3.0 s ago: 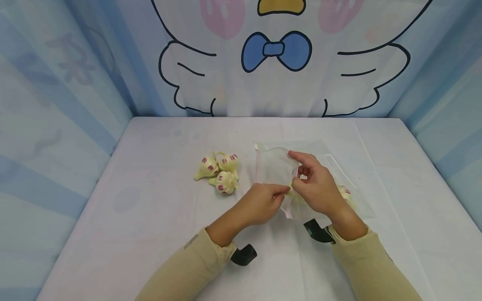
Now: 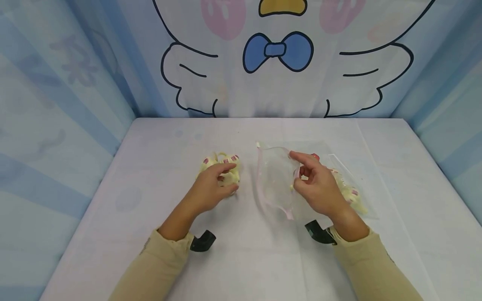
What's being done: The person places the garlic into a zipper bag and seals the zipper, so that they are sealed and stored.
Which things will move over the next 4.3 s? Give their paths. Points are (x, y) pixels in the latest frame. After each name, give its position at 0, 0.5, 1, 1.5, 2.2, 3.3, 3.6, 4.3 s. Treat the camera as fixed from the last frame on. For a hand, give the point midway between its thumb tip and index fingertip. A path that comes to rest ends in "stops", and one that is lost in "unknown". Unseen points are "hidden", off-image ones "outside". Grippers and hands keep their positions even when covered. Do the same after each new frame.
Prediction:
garlic bulb: (230, 179) (227, 182) (230, 185) (232, 188) (247, 188) (271, 191) (274, 191) (284, 189)
left hand: (239, 175) (231, 179) (231, 182) (234, 185) (250, 185) (268, 190) (265, 187) (273, 188)

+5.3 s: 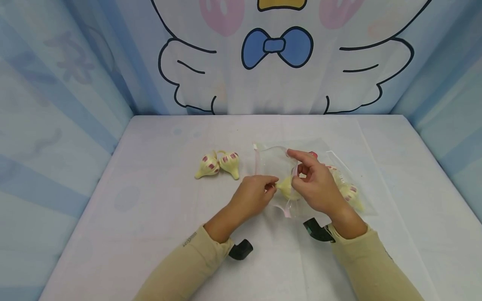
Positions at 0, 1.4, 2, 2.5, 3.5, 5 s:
left hand: (279, 185) (290, 189) (288, 187) (262, 180) (213, 167) (209, 158)

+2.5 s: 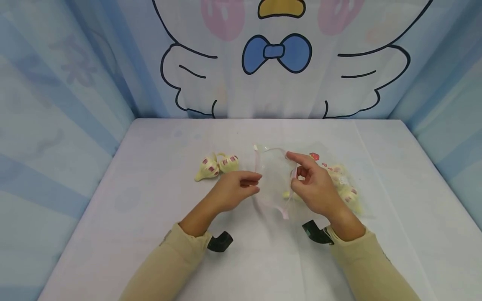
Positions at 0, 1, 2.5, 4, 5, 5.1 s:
garlic bulb: (209, 168) (209, 168) (207, 163) (231, 171) (252, 179) (255, 179)
left hand: (261, 183) (213, 170) (210, 160) (226, 170) (243, 177) (245, 178)

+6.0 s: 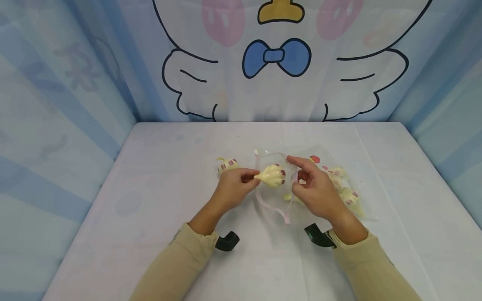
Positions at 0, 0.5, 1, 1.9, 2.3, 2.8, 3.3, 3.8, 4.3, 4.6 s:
garlic bulb: (273, 176) (275, 175) (280, 178) (287, 186) stops
left hand: (261, 177) (264, 178) (270, 179) (281, 182) (280, 182) (280, 181) (284, 184) (283, 184) (278, 184) (275, 185)

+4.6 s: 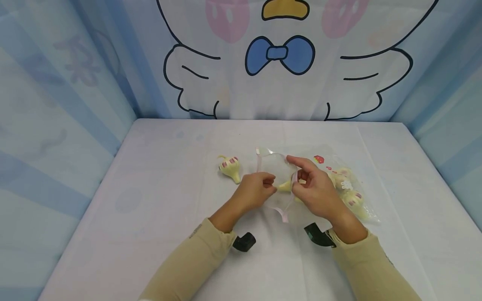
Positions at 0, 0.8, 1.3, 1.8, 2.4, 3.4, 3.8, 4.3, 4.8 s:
garlic bulb: (230, 166) (230, 166) (230, 166) (233, 165) (230, 164) (231, 162) (232, 162) (233, 162) (236, 159)
left hand: (277, 184) (263, 180) (251, 175) (237, 170) (232, 167) (227, 163) stops

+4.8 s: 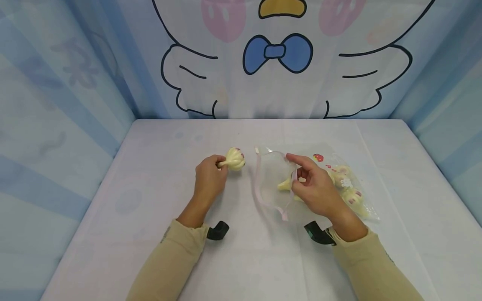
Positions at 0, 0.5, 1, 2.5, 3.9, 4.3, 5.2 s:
garlic bulb: (234, 159) (240, 159) (248, 163) (267, 181) (278, 194) stops
left hand: (228, 162) (232, 162) (237, 165) (255, 179) (268, 190) (270, 187) (265, 187)

